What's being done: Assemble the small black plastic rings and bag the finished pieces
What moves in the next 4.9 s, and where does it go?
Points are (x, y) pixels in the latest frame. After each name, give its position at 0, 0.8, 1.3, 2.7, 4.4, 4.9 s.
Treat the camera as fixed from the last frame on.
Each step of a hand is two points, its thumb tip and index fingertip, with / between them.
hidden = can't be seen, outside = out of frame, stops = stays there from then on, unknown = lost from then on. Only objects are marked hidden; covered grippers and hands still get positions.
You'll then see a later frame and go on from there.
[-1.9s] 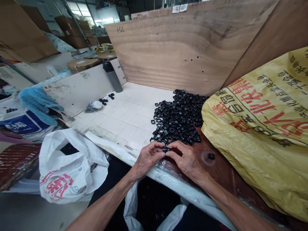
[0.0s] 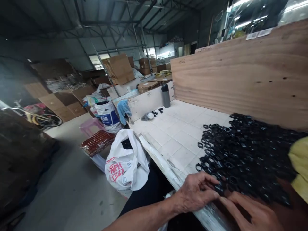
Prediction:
small black plastic ring: (219, 189) (215, 187) (215, 184) (239, 228) stops
small black plastic ring: hidden hidden hidden (227, 185) (219, 191) (219, 187)
left hand: (221, 195)/(217, 183) (218, 192)/(216, 182) (218, 192)/(215, 180) (215, 184)/(213, 183) (221, 189)/(220, 181) (219, 193)/(220, 185)
right hand: (221, 196)/(222, 202) (223, 191)/(221, 192) (223, 193)/(222, 192) (234, 192)/(230, 190) (231, 196)/(217, 187) (230, 192)/(223, 188)

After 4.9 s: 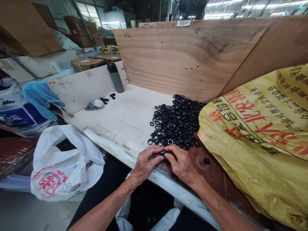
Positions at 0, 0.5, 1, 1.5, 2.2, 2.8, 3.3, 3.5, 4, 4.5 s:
right hand: (169, 154)/(165, 153) (168, 154)/(164, 153) (168, 154)/(164, 153) (166, 153)/(166, 150) (167, 153)/(165, 154) (167, 152)/(170, 162) (167, 153)/(167, 160) (166, 155)/(165, 154) (167, 155)/(164, 153) (167, 156)/(164, 152)

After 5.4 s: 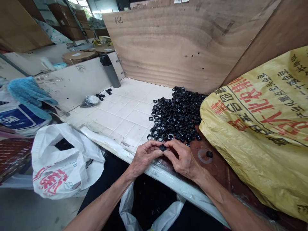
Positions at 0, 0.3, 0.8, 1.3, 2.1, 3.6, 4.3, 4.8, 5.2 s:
small black plastic ring: (163, 148) (164, 149) (169, 166) stops
small black plastic ring: hidden hidden hidden (170, 150) (170, 147) (165, 146) stops
left hand: (162, 152)/(162, 145) (163, 153)/(163, 147) (166, 150)/(165, 147) (167, 152)/(169, 149) (162, 149)/(163, 149) (163, 151)/(161, 152) (164, 151)/(163, 146) stops
right hand: (167, 150)/(165, 150) (165, 151)/(166, 150) (186, 145)/(187, 144) (176, 151)/(173, 149) (174, 150)/(168, 145) (167, 149)/(167, 145) (168, 149)/(165, 148) (165, 151)/(171, 158) (167, 150)/(168, 152)

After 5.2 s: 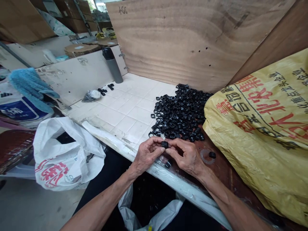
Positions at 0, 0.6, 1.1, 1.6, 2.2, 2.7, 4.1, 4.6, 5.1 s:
small black plastic ring: (165, 144) (165, 145) (168, 150) (172, 161) stops
small black plastic ring: hidden hidden hidden hidden (175, 140) (174, 145) (174, 141) (172, 141) (169, 142)
left hand: (165, 148)/(164, 143) (167, 150)/(168, 144) (167, 153)/(172, 148) (167, 143)/(169, 133) (166, 145)/(167, 139) (167, 152)/(168, 145) (169, 146)/(166, 137) (167, 147)/(169, 139) (168, 147)/(166, 139)
right hand: (169, 148)/(170, 150) (171, 144)/(172, 149) (171, 146)/(173, 153) (176, 143)/(171, 138) (181, 138)/(181, 140) (178, 147)/(175, 147) (176, 143)/(173, 140) (175, 144)/(173, 138) (172, 146)/(171, 140)

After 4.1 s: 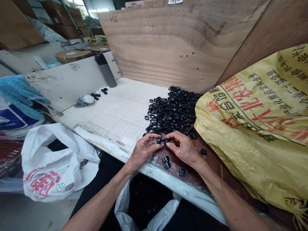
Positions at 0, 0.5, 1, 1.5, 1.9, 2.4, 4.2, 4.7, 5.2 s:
small black plastic ring: (166, 141) (164, 141) (162, 142) (163, 142) (162, 142) (161, 142) hidden hidden (161, 145)

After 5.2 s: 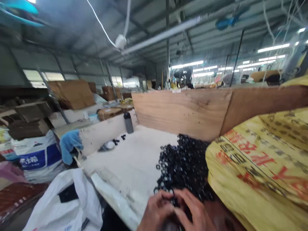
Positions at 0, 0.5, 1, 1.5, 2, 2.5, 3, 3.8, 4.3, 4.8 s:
small black plastic ring: (175, 202) (174, 198) (173, 211) (173, 228) (173, 228) (173, 228) (173, 228) (173, 228) hidden hidden
small black plastic ring: hidden hidden (186, 203) (187, 207) (177, 198) (174, 196) (175, 195) (174, 191) (175, 195) (177, 198)
left hand: (175, 203)/(173, 196) (175, 204)/(173, 195) (181, 214)/(180, 218) (175, 203)/(178, 196) (177, 207)/(178, 197) (175, 202)/(175, 194) (175, 204)/(175, 196) (174, 200)/(175, 195) unknown
right hand: (179, 202)/(174, 200) (179, 201)/(176, 200) (191, 189)/(195, 195) (191, 210)/(185, 206) (180, 200)/(182, 202) (179, 199)/(177, 194) (177, 197)/(181, 205) (178, 197)/(177, 200) unknown

